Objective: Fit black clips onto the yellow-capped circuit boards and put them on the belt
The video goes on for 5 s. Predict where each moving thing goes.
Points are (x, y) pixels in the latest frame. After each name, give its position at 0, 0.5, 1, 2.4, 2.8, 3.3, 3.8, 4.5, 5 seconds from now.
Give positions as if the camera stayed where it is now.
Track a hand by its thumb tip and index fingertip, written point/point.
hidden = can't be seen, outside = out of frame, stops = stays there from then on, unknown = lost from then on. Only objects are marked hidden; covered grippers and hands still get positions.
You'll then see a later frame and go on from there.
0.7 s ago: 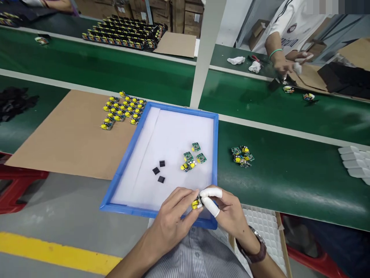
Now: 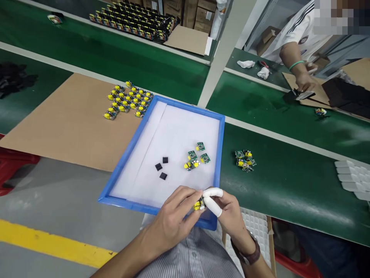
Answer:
yellow-capped circuit board with black clip: (199, 204) (202, 207) (199, 205) (200, 211) (203, 209) (201, 211) (197, 209) (200, 213) (201, 212)
left hand: (199, 211)/(206, 192) (202, 211)/(209, 198) (199, 210)/(205, 195) (202, 217)/(208, 202) (202, 213)/(209, 199) (205, 220)/(210, 205) (196, 217)/(198, 206) (200, 222)/(203, 208) (196, 220)/(202, 206)
right hand: (205, 201)/(203, 197) (205, 206)/(204, 199) (206, 199)/(205, 195) (206, 208)/(204, 204) (209, 205)/(208, 200) (206, 211)/(205, 204) (205, 213)/(203, 205) (209, 215)/(206, 216) (209, 220)/(201, 213)

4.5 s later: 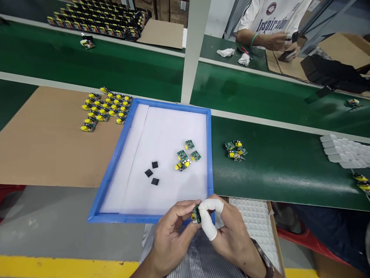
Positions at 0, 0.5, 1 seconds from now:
left hand: (197, 223)/(197, 210) (194, 222)/(197, 207) (195, 216)/(201, 200)
right hand: (204, 214)/(201, 217) (205, 219)/(196, 215) (204, 207)/(201, 203)

